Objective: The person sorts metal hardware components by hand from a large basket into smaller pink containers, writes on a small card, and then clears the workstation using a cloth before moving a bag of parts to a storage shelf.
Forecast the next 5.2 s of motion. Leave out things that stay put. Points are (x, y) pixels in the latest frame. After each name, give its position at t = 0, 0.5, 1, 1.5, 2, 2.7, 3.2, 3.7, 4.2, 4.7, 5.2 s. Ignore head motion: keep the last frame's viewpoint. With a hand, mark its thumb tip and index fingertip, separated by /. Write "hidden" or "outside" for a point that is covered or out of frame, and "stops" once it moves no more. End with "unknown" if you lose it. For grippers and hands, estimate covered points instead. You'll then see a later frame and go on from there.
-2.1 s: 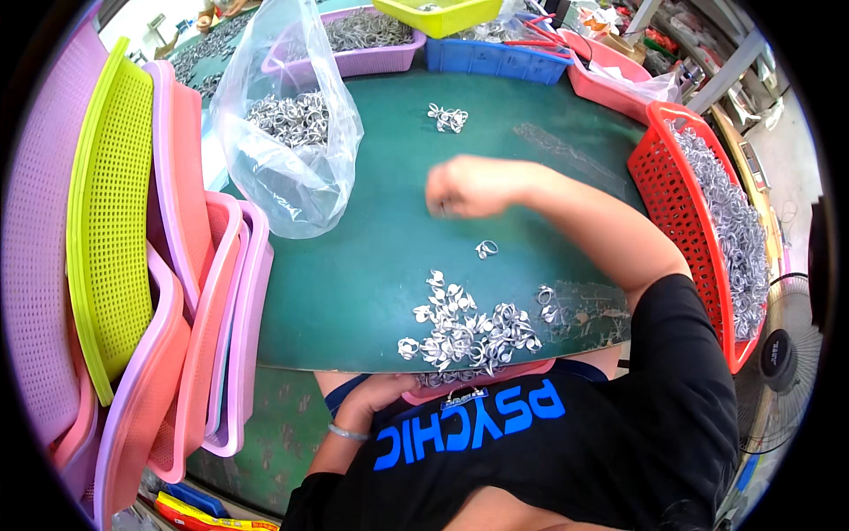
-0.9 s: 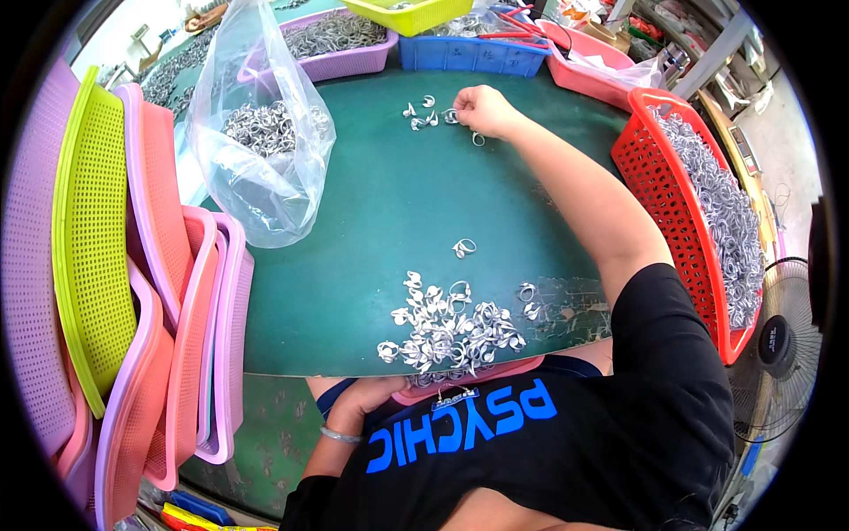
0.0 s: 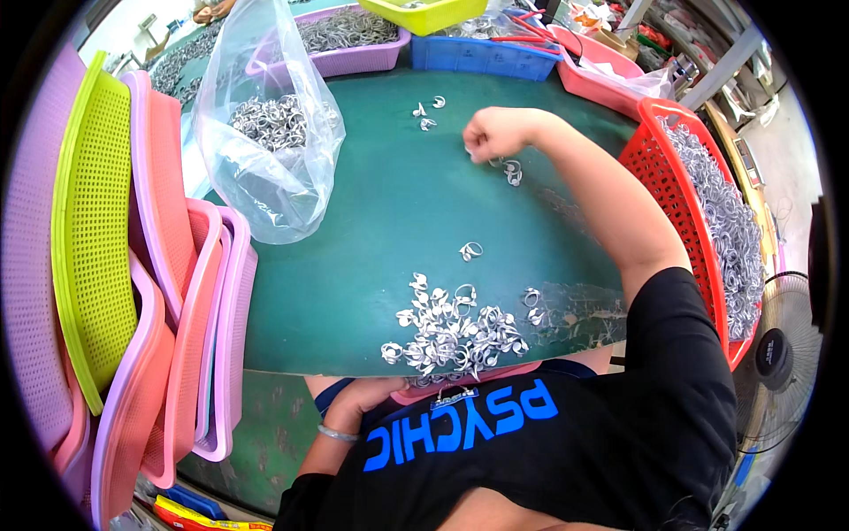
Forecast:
small pink mesh basket: (464, 384) (464, 384) (464, 384) (461, 378) (457, 375) (448, 376) (447, 382) (447, 369) (445, 371) (423, 387) (341, 471)
large pile of silver metal rings: (455, 332) (455, 332) (455, 332) (455, 332) (442, 337) (451, 386) (441, 401) (437, 365) (434, 367) (416, 386) (341, 486)
small bunch of silver metal rings: (511, 170) (511, 170) (511, 170) (490, 182) hidden hidden hidden hidden hidden hidden hidden
left hand: (406, 381)/(415, 367) (410, 381)/(414, 369) (408, 383)/(414, 365) (397, 388)/(408, 374) (390, 399)/(402, 374) (383, 408)/(395, 381) (388, 410)/(401, 378) (385, 401)/(396, 375) (386, 390)/(386, 386) (358, 427)/(368, 409) outside/(283, 494)
right hand: (476, 157)/(475, 152) (428, 123)/(438, 102) (424, 121)/(418, 110) (488, 188)/(475, 170) (443, 332)/(419, 302) (463, 379)/(444, 348) (422, 394)/(404, 370) (428, 143)/(416, 125) (452, 147)/(444, 141) (495, 400)/(493, 379) (403, 422)/(370, 419)

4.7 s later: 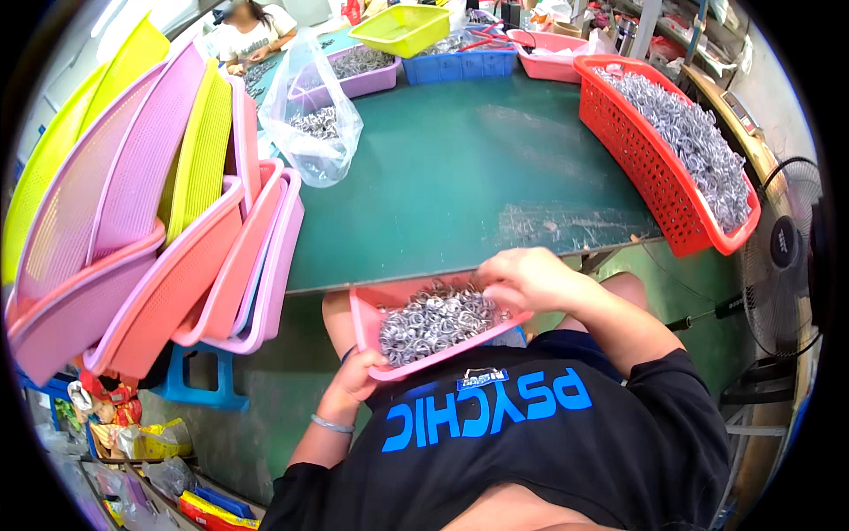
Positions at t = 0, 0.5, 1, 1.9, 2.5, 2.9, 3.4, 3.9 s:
small pink mesh basket: (440, 323) (349, 368) (431, 243) (394, 136) (380, 85) (378, 86) (382, 91) (354, 56)
large clear plastic bag of metal parts: (312, 117) (312, 117) (312, 117) (312, 117) (295, 85) (297, 79) (299, 81) hidden
large pile of silver metal rings: (435, 324) (351, 393) (428, 261) (392, 141) (389, 104) (389, 106) (392, 113) (363, 74)
left hand: (381, 360)/(393, 347) (294, 457)/(302, 420) (288, 261)/(333, 253) (320, 175)/(325, 171) (371, 141)/(380, 149) (370, 131)/(382, 139) (378, 129)/(389, 137) unknown
right hand: (491, 294)/(488, 278) (409, 307)/(387, 328) (552, 217)/(517, 192) (454, 58)/(443, 62) (428, 41)/(434, 45) (423, 40)/(430, 44) (421, 44)/(434, 48) (367, 17)/outside

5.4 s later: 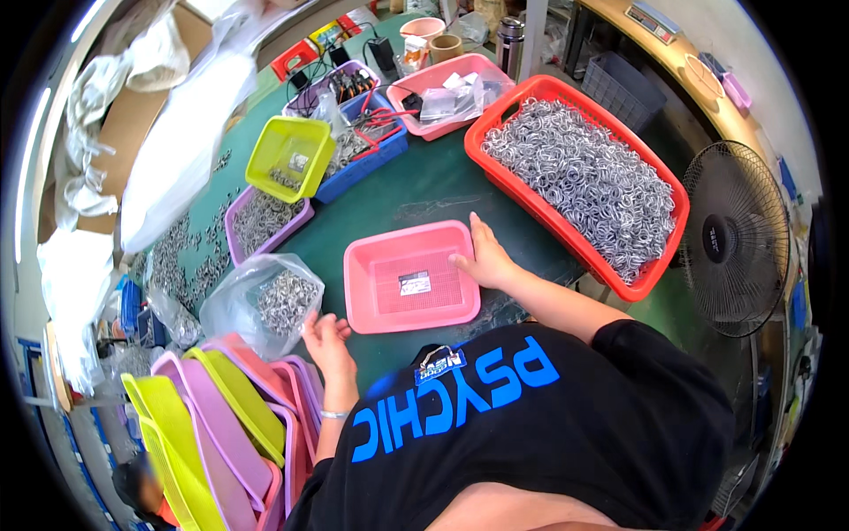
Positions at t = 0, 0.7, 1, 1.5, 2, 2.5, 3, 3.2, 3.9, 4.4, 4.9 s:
small white card: hidden hidden hidden hidden (438, 75) (417, 146) (393, 248) (393, 247) (390, 260) (412, 335) (412, 374)
red pen: hidden hidden hidden (424, 58) (424, 58) (424, 58) (424, 65) (424, 65) (449, 38) (464, 130) (478, 215)
bunch of small clear plastic bags: (458, 101) (458, 101) (462, 109) (465, 116) (452, 95) stops
left hand: (327, 317)/(317, 311) (447, 129)/(445, 114) (444, 86)/(449, 78) (449, 93)/(454, 89) (431, 76)/(427, 75) (406, 140)/(403, 136) (383, 246)/(384, 242) (382, 244)/(383, 243) (379, 261)/(381, 257) (399, 330)/(401, 326) (402, 370)/(404, 367)
right hand: (457, 257)/(479, 221) (544, 118)/(541, 106) (569, 158)/(559, 136) (568, 142)/(558, 122) (499, 110)/(486, 106) (464, 77)/(468, 79) (430, 63)/(431, 61) (427, 60)/(425, 58) (450, 12)/(451, 15) (423, 89)/(416, 87) (457, 219)/(446, 209)

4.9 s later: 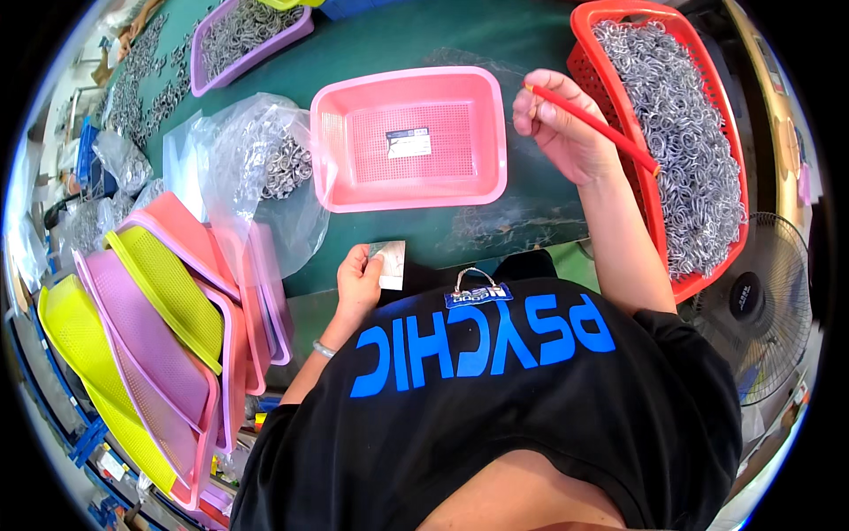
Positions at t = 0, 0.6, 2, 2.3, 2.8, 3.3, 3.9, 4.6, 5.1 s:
small white card: (389, 264) (374, 259) (371, 229) (367, 234) (369, 244) stops
red pen: (593, 126) (560, 168) hidden hidden hidden hidden (500, 223) (498, 231) (499, 230)
left hand: (377, 256)/(381, 252) (364, 253)/(366, 245) (362, 227)/(364, 219) (358, 235)/(360, 228) (359, 241)/(361, 232) stops
right hand: (547, 108)/(534, 85) (534, 157)/(514, 142) (580, 455)/(573, 444) (552, 428)/(537, 420) (540, 383)/(522, 381) (642, 366)/(653, 370) (482, 200)/(484, 191) (482, 213)/(484, 207) (483, 210)/(485, 206)

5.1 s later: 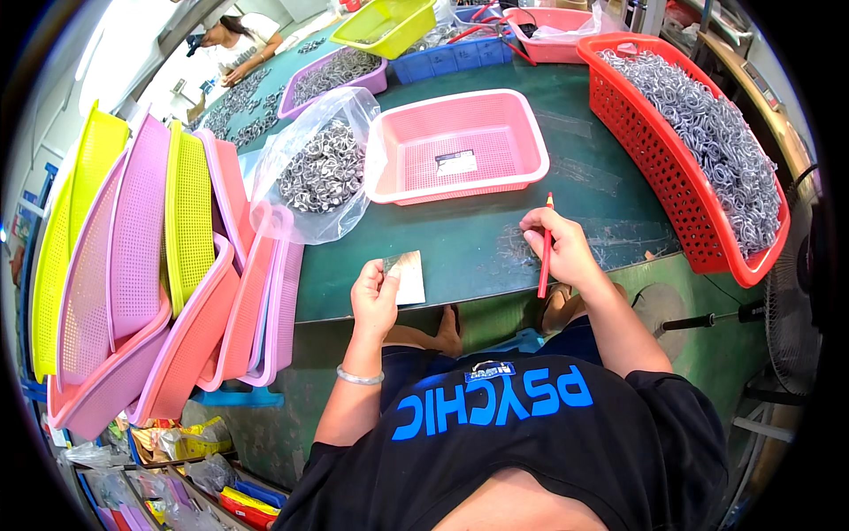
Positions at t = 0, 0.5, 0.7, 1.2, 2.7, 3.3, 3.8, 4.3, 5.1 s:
small white card: (407, 277) (408, 278) (407, 278) (405, 279) (447, 265) stops
red pen: (547, 247) (569, 241) (599, 242) (665, 367) (485, 265) (471, 274) (475, 271) (484, 269) (503, 72)
left hand: (396, 271)/(396, 264) (396, 272)/(396, 265) (396, 272)/(397, 266) (394, 272)/(395, 265) (444, 285)/(444, 279) (447, 288)/(444, 286) (445, 289)/(443, 287) (444, 289)/(442, 287) (440, 293)/(438, 292)
right hand: (528, 234)/(530, 225) (545, 225)/(536, 212) (576, 221)/(547, 215) (757, 435)/(752, 434) (462, 261)/(473, 258) (459, 273)/(467, 269) (462, 268)/(471, 267) (468, 269)/(479, 268) (492, 70)/(485, 66)

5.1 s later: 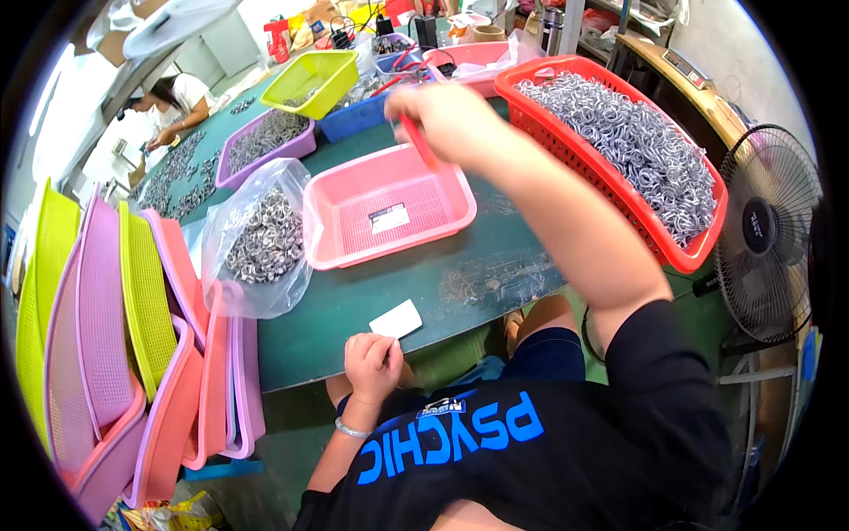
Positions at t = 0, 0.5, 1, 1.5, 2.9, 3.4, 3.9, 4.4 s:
large clear plastic bag of metal parts: (260, 239) (260, 239) (260, 239) (253, 241) hidden hidden outside hidden
small white card: (395, 320) (396, 325) (249, 224) (251, 227) hidden hidden hidden hidden
red pen: (419, 141) (430, 108) (433, 107) (436, 105) hidden hidden hidden hidden
left hand: (393, 345)/(391, 345) (394, 349)/(393, 346) (289, 309)/(283, 303) (290, 302)/(277, 289) unknown
right hand: (412, 127)/(405, 123) (458, 114)/(458, 114) (430, 126)/(427, 120) (319, 196)/(322, 199) unknown

